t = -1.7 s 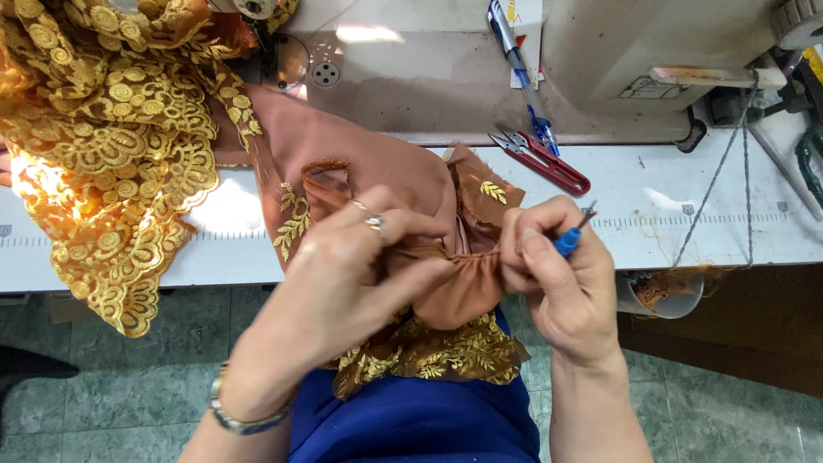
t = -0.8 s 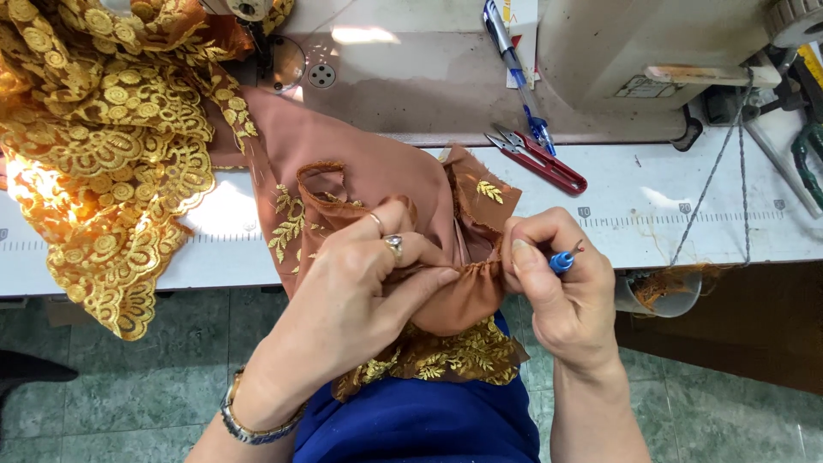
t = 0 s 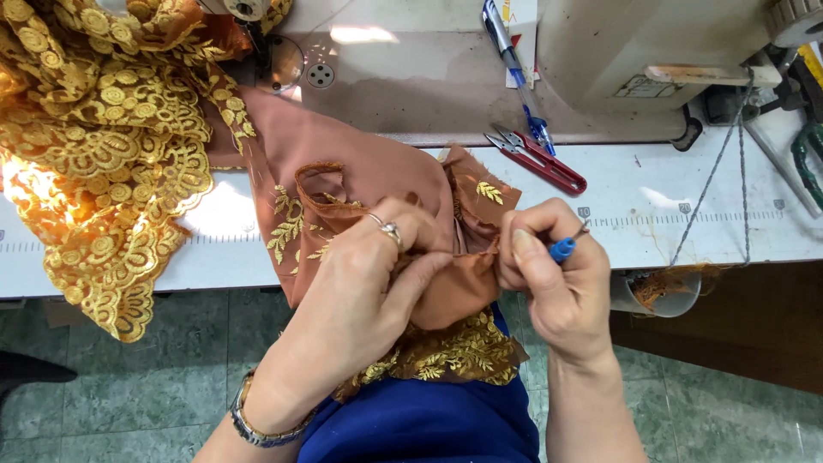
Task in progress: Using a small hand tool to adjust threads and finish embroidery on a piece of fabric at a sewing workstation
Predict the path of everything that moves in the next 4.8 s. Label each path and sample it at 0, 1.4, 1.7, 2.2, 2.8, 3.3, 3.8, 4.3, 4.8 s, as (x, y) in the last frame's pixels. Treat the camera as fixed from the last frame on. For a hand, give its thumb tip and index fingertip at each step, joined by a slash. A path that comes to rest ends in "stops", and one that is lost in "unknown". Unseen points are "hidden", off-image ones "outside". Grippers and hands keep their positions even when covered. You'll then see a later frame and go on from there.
blue-handled seam ripper: (563, 248) (522, 241) (528, 231) (542, 234) (534, 237) (539, 243) (551, 238) (580, 234) (569, 241)
left hand: (445, 252)/(435, 264) (468, 266)/(463, 231) (435, 244)/(436, 235) (418, 237)/(425, 229) (421, 240)/(409, 252) (491, 254)/(482, 247) (475, 249)/(474, 246) (436, 264)/(433, 259) (445, 259)/(415, 276)
right hand: (518, 239)/(517, 256) (478, 229)/(512, 265) (484, 211)/(514, 258) (496, 208)/(530, 255) (490, 213)/(520, 259) (494, 219)/(520, 262) (502, 223)/(512, 263) (512, 214)/(563, 259) (500, 216)/(555, 265)

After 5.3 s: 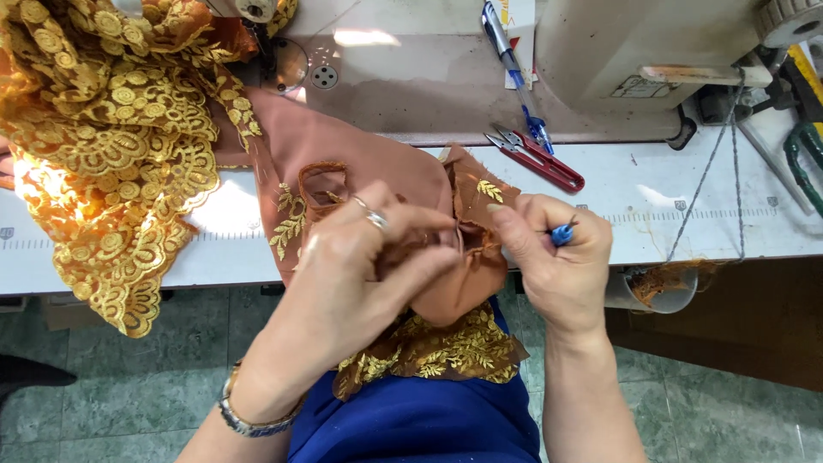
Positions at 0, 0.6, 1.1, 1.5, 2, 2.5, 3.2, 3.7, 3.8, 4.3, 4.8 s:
blue-handled seam ripper: (562, 234) (556, 238) (571, 238) (611, 196) (617, 205) (618, 212) (626, 216) (618, 208) (618, 217) (531, 266) (510, 256)
left hand: (456, 257)/(452, 223) (474, 258)/(478, 251) (468, 261)/(466, 258) (453, 263)/(458, 252) (449, 254)/(450, 231) (463, 251)/(472, 236) (471, 263)/(462, 259) (479, 271)/(481, 258) (459, 263)/(461, 254) (449, 257)/(441, 260) (444, 258)/(424, 271)
right hand: (494, 212)/(547, 257) (491, 214)/(545, 259) (504, 210)/(554, 259) (592, 179)/(575, 235) (581, 192)/(577, 233) (579, 194)/(569, 244) (587, 199)/(578, 245) (604, 189)/(559, 241) (601, 188)/(552, 241) (482, 238)/(448, 227) (469, 231)/(465, 240)

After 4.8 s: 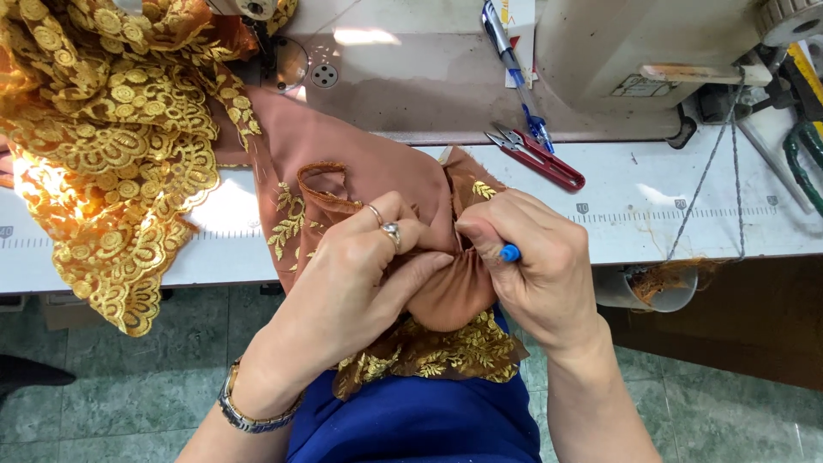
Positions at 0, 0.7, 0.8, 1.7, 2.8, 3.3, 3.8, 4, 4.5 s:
blue-handled seam ripper: (511, 253) (540, 253) (548, 248) (602, 247) (528, 252) (547, 243) (558, 250) (555, 252) (547, 252)
left hand: (444, 256)/(424, 269) (467, 257)/(455, 261) (456, 256)/(444, 257) (469, 263)/(449, 257) (462, 263)/(465, 249) (435, 253)/(430, 256) (463, 265)/(446, 270) (463, 258)/(436, 260) (461, 259)/(452, 249)
right hand: (470, 228)/(466, 238) (494, 223)/(478, 230) (501, 221)/(484, 226) (560, 206)/(512, 214) (487, 231)/(492, 247) (509, 216)/(510, 243) (516, 221)/(501, 243) (511, 219)/(496, 247) (506, 220)/(501, 244)

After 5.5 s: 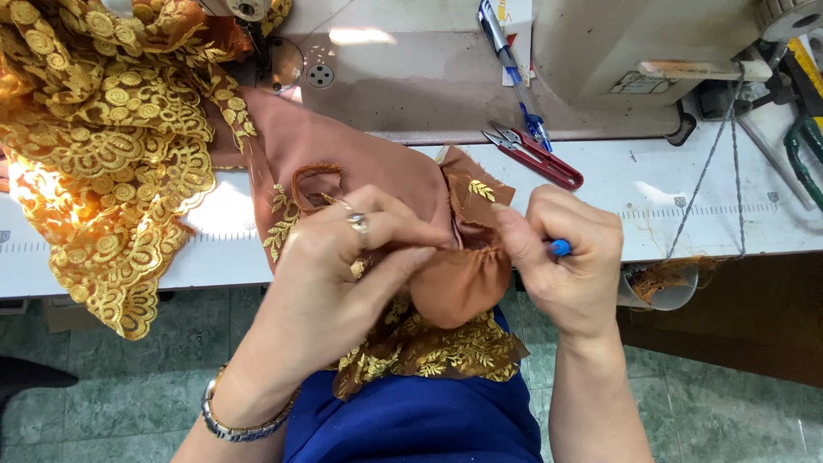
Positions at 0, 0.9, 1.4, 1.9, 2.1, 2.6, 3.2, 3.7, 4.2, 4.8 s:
blue-handled seam ripper: (559, 247) (580, 235) (578, 237) (605, 221) (583, 236) (547, 234) (530, 295) (530, 301) (528, 301) (523, 302)
left hand: (433, 248)/(450, 236) (452, 264)/(448, 238) (438, 255)/(431, 258) (402, 234)/(404, 235) (407, 240)/(411, 244) (441, 243)/(445, 238) (447, 245)/(456, 249) (445, 246)/(456, 247) stops
right hand: (500, 208)/(550, 258) (518, 197)/(567, 250) (514, 197)/(568, 249) (569, 190)/(539, 220) (535, 208)/(500, 200) (488, 211)/(480, 202) (492, 270)/(481, 240) (486, 271)/(477, 248) (483, 267)/(473, 247) (478, 267)/(469, 247)

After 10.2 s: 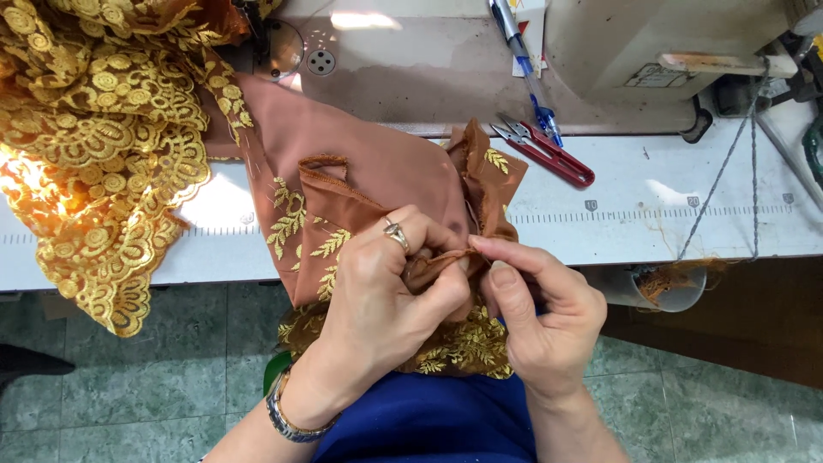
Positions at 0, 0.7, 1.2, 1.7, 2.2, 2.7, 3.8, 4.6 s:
blue-handled seam ripper: (535, 300) (516, 303) (516, 280) (517, 254) (601, 215) (531, 303) stops
left hand: (451, 271)/(453, 261) (457, 261)/(467, 251) (450, 266)/(460, 253) (452, 277)/(451, 270) (428, 256)/(428, 270) (427, 249)/(443, 249) (436, 245)/(447, 261) (434, 249)/(447, 261)
right hand: (499, 267)/(482, 244) (474, 280)/(478, 253) (543, 252)/(523, 241) (465, 274)/(455, 257) (550, 199)/(545, 175) (482, 273)/(469, 242) (476, 274)/(460, 248) (476, 274)/(457, 249)

